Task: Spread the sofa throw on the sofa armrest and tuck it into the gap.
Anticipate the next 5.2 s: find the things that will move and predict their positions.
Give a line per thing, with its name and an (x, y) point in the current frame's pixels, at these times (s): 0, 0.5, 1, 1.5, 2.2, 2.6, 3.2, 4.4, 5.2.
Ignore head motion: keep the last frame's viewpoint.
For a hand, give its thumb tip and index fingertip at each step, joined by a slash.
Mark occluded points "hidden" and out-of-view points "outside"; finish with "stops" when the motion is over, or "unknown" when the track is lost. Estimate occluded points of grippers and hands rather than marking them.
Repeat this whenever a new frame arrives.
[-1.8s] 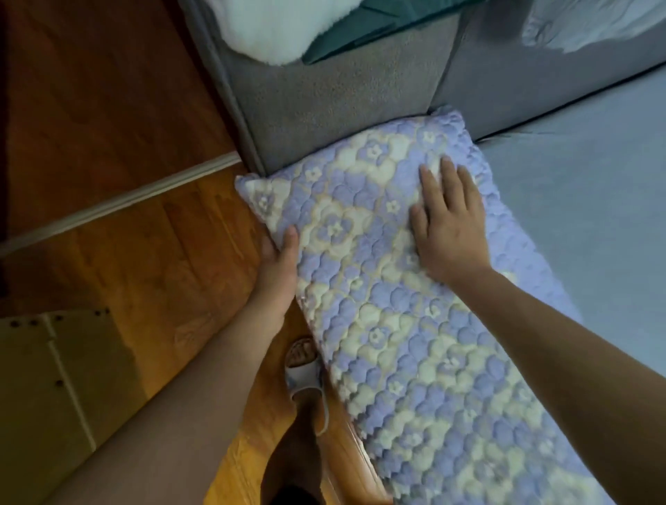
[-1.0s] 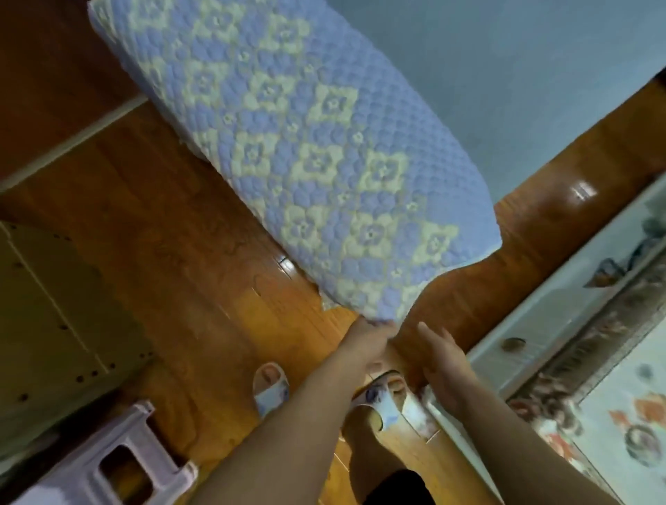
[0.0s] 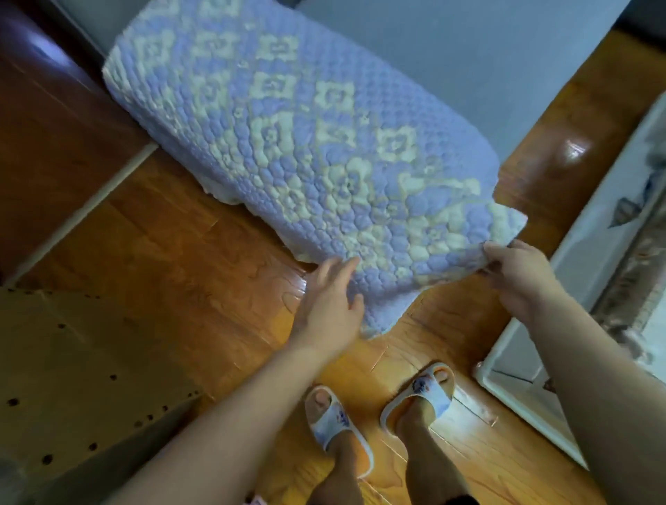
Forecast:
purple floral quilted sofa throw: (297, 151) (344, 128) (342, 120) (301, 100) (270, 81) (277, 81) (294, 119) (366, 198) (433, 171)
left hand: (357, 291)/(356, 255) (374, 243)/(397, 217) (383, 237)/(411, 202) (333, 124)/(338, 127) outside/(257, 21) outside (301, 34)/(301, 43) (414, 275)/(410, 265) (406, 290)/(402, 282)
right hand: (477, 245)/(473, 240) (493, 184)/(468, 195) (518, 170)/(528, 175) (338, 81)/(354, 75) (319, 49)/(323, 67) (328, 50)/(330, 60) (380, 77)/(383, 100) (382, 303)/(376, 296) (400, 293)/(383, 282)

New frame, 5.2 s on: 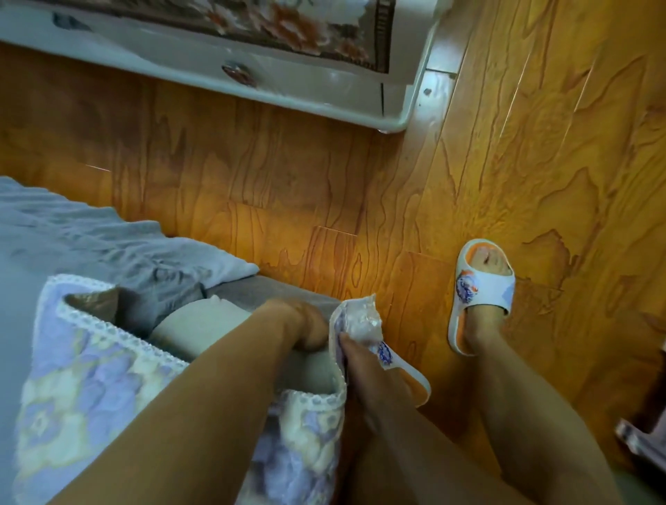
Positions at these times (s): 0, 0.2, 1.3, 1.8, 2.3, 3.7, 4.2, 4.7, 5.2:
purple floral quilted sofa throw: (104, 427) (75, 417) outside outside outside outside outside stops
left hand: (324, 334)/(315, 330) (328, 335)/(317, 324) (24, 405)/(29, 391) (45, 387)/(57, 376) (16, 415)/(21, 402) outside outside outside outside
right hand: (332, 327)/(328, 338) (328, 330)/(321, 341) (212, 362)/(241, 346) (170, 310)/(173, 321) (1, 359)/(11, 352) outside outside outside outside

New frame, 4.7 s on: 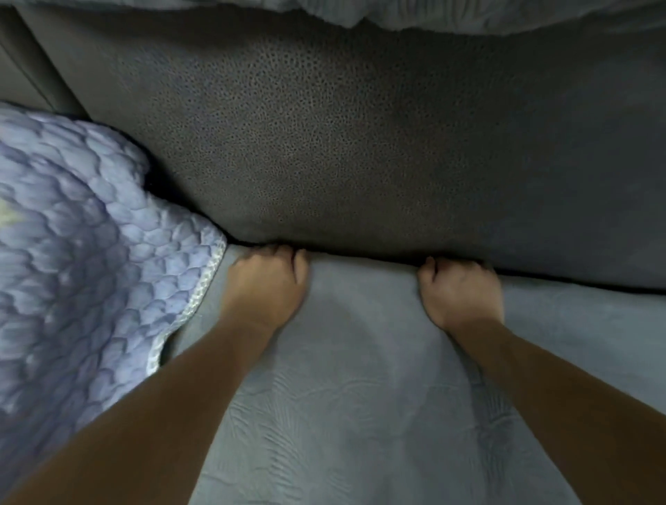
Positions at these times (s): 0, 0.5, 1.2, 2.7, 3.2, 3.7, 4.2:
purple floral quilted sofa throw: (62, 260) (62, 260) (62, 260) outside outside outside outside
left hand: (302, 260)/(284, 276) (360, 247)/(327, 259) (417, 256)/(400, 264) (155, 348)/(131, 352) (156, 349)/(132, 352) (158, 346)/(125, 339) (163, 345)/(132, 316)
right hand: (433, 262)/(441, 288) (440, 262)/(444, 283) (509, 269)/(516, 288) (134, 232)/(157, 177) (139, 179)/(169, 190) (135, 250)/(136, 231) (138, 285)/(166, 271)

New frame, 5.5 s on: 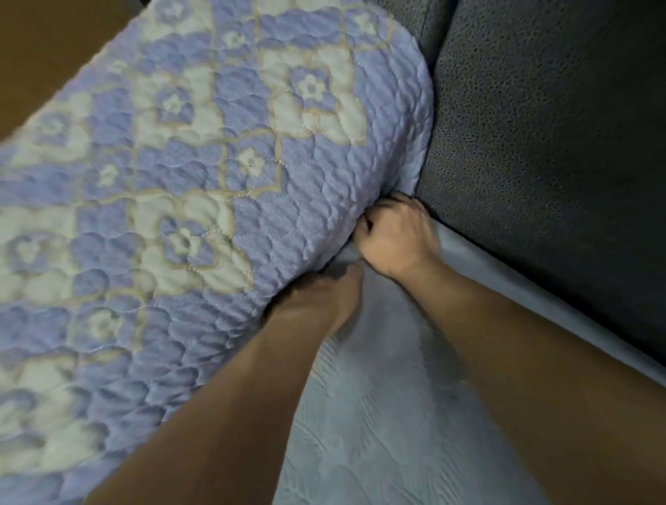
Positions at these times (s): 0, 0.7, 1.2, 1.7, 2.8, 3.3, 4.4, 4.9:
purple floral quilted sofa throw: (177, 208) (96, 297) (78, 311) (58, 314) (1, 373) (16, 360) hidden hidden
left hand: (357, 260)/(318, 268) (234, 498)/(196, 452) (223, 432)/(215, 440) outside outside outside unknown
right hand: (365, 220)/(376, 234) (322, 260)/(327, 245) (268, 401)/(247, 360) (207, 383)/(204, 336) outside outside unknown

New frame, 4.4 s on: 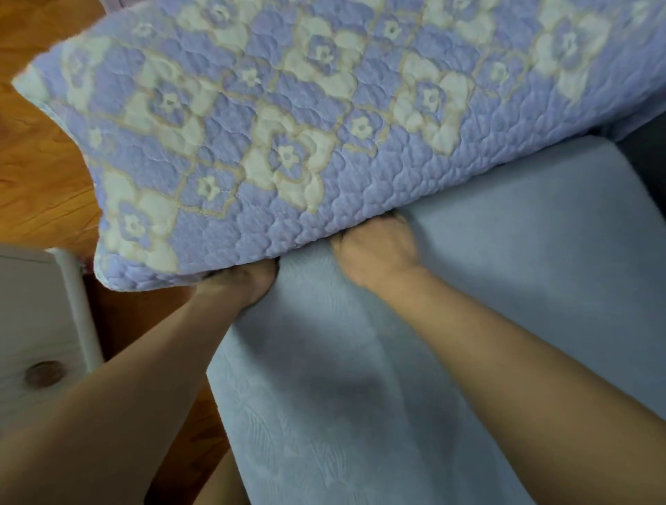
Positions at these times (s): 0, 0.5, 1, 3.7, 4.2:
purple floral quilted sofa throw: hidden hidden (375, 90) (365, 76) (234, 15)

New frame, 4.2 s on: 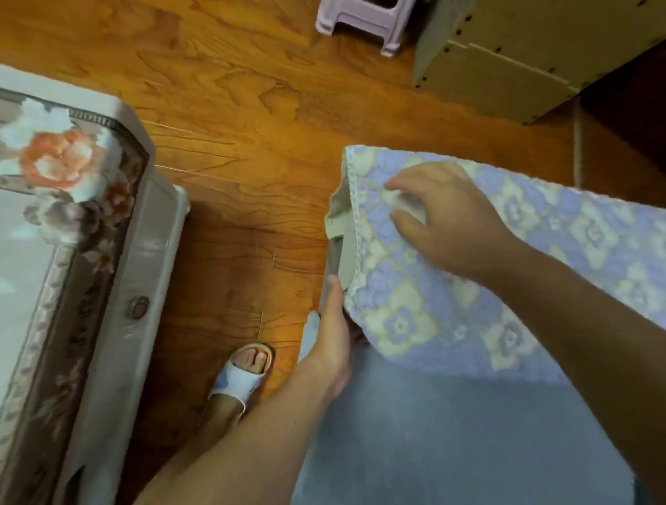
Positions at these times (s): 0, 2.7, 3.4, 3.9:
purple floral quilted sofa throw: (552, 260) (523, 291) (574, 259) (526, 335)
left hand: (335, 278)/(375, 285) (360, 267)/(379, 288) (369, 235)/(364, 239) outside/(400, 456)
right hand: (392, 207)/(387, 185) (344, 179)/(361, 186) (560, 300)/(560, 279) outside

